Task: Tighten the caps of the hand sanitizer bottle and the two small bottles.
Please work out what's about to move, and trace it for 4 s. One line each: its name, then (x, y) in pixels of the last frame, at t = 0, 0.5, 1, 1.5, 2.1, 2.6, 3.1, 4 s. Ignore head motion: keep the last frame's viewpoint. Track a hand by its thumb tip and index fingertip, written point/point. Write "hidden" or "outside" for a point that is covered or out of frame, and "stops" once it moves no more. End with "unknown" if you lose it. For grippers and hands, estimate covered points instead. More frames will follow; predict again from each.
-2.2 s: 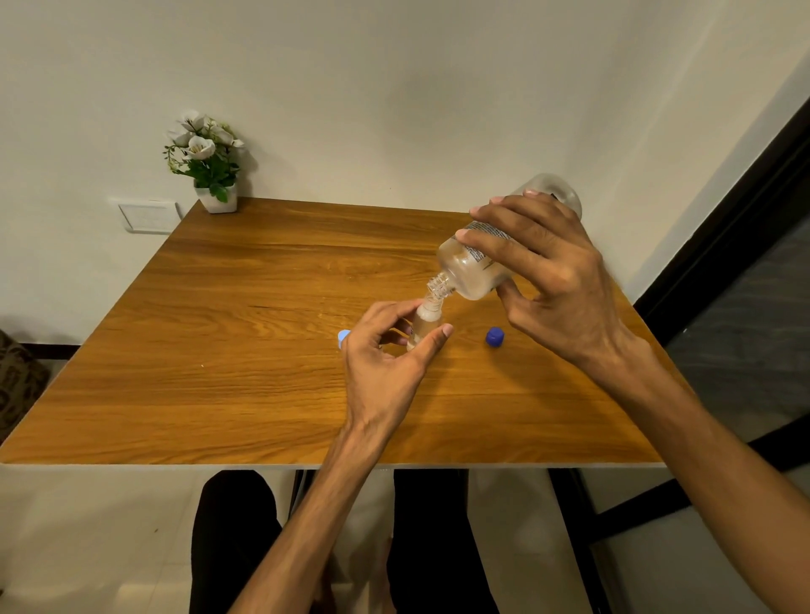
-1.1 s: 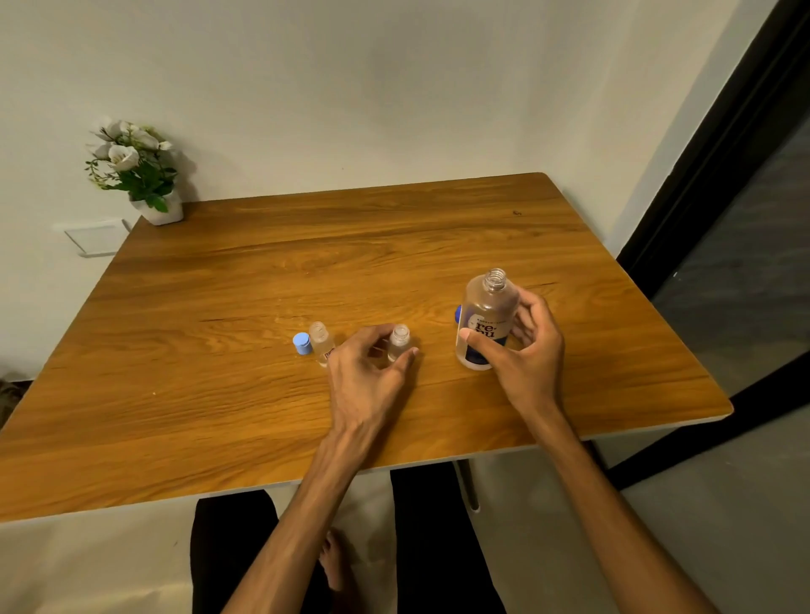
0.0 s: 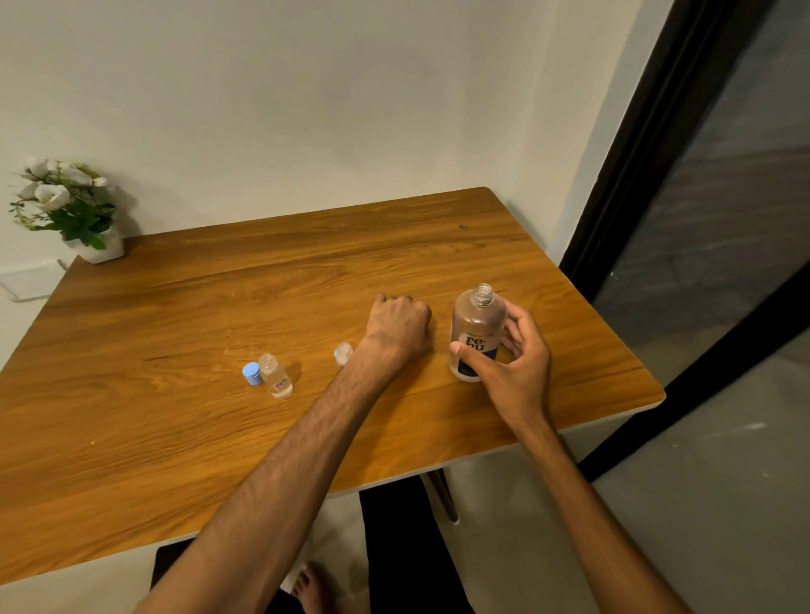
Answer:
large clear hand sanitizer bottle: (476, 334) (456, 340) (461, 340) (462, 339) (457, 350) (466, 357) (467, 352) (455, 356)
dark blue bottle cap: (432, 312) (459, 287) (454, 292) (458, 296) (439, 294) (450, 302) (442, 296) (445, 297)
left hand: (425, 327)/(419, 321) (475, 287)/(458, 282) (461, 298)/(451, 287) (469, 297)/(466, 282) (445, 298)/(450, 282) (462, 312)/(457, 287) (460, 299)/(452, 281) (455, 301)/(450, 275)
right hand: (453, 348)/(497, 300) (430, 351)/(471, 304) (432, 357)/(466, 302) (424, 355)/(458, 307) (433, 359)/(461, 308) (438, 366)/(472, 310) (437, 361)/(474, 303) (431, 372)/(465, 307)

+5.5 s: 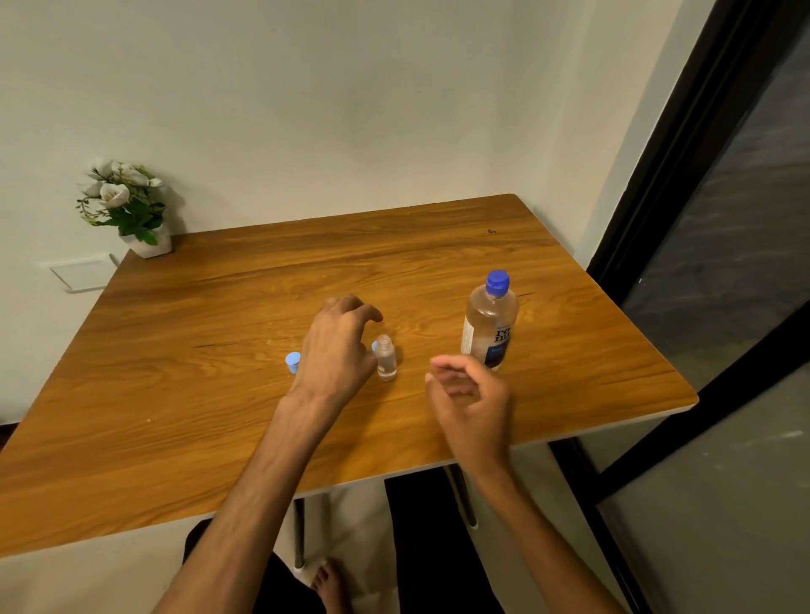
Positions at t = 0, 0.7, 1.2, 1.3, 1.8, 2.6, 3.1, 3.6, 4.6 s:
small clear bottle: (386, 357) (418, 361) (407, 353) (408, 350) (396, 363) (406, 368) stops
small clear bottle: (315, 363) (315, 363) (315, 363) (315, 363) (315, 363) (315, 363) (315, 363) (315, 363) (325, 387)
small light blue cap: (375, 347) (391, 333) (384, 318) (374, 322) (393, 341) (402, 348) stops
small light blue cap: (294, 362) (294, 362) (294, 362) (294, 362) (294, 362) (294, 362) (294, 362) (293, 363) (310, 369)
left hand: (361, 342)/(378, 315) (388, 341)/(396, 326) (387, 318)/(395, 301) (384, 320)/(395, 306) (405, 347)/(396, 343) (412, 358)/(404, 345) (380, 352)/(374, 330) (296, 377)/(293, 343) (309, 382)/(329, 369)
right hand: (423, 378)/(433, 352) (404, 376)/(418, 354) (395, 361)/(410, 335) (395, 358)/(409, 333) (391, 368)/(403, 342) (399, 374)/(402, 362) (389, 386)/(409, 350) (307, 391)/(330, 350) (313, 389)/(320, 371)

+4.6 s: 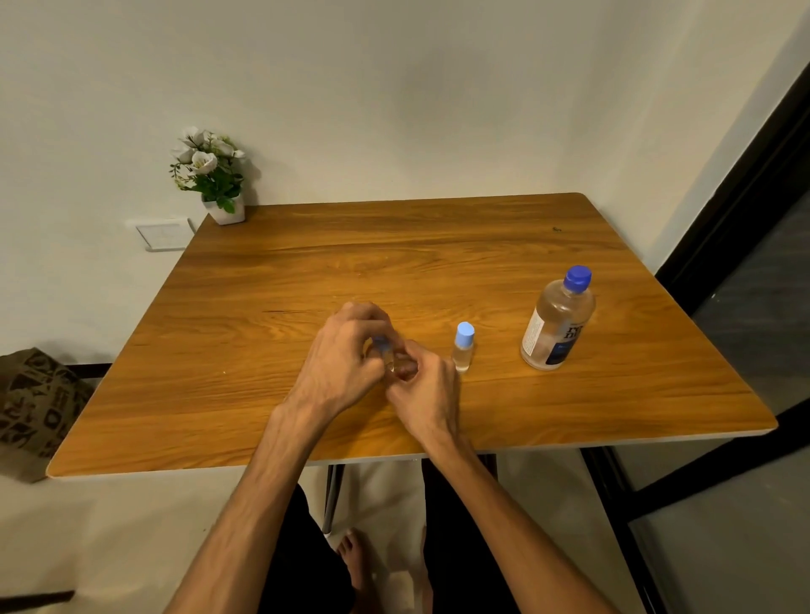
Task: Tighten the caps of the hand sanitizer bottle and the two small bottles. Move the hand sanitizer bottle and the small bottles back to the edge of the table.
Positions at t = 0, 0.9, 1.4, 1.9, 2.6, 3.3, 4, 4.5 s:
large clear hand sanitizer bottle: (557, 323) (557, 323) (557, 323) (557, 323) (489, 240) (282, 176) (268, 180) (268, 180)
dark blue bottle cap: (577, 279) (577, 279) (577, 279) (577, 279) (504, 186) (277, 138) (256, 142) (256, 142)
small clear bottle: (389, 362) (386, 357) (384, 352) (384, 354) (384, 354) (331, 287) (320, 305) (348, 319)
small light blue cap: (381, 342) (383, 335) (382, 334) (381, 333) (381, 333) (332, 276) (321, 293) (347, 304)
left hand: (379, 354)/(398, 344) (369, 347)/(390, 316) (400, 346)/(385, 311) (465, 357)/(447, 330) (477, 333)/(462, 320) (340, 273)/(329, 266) (329, 295)/(319, 283) (357, 311)/(345, 299)
right hand: (379, 362)/(386, 346) (378, 364)/(384, 347) (386, 377)/(390, 338) (564, 340)/(591, 327) (465, 241)/(493, 214) (267, 181)/(293, 162) (292, 202)/(303, 189) (411, 365)/(401, 319)

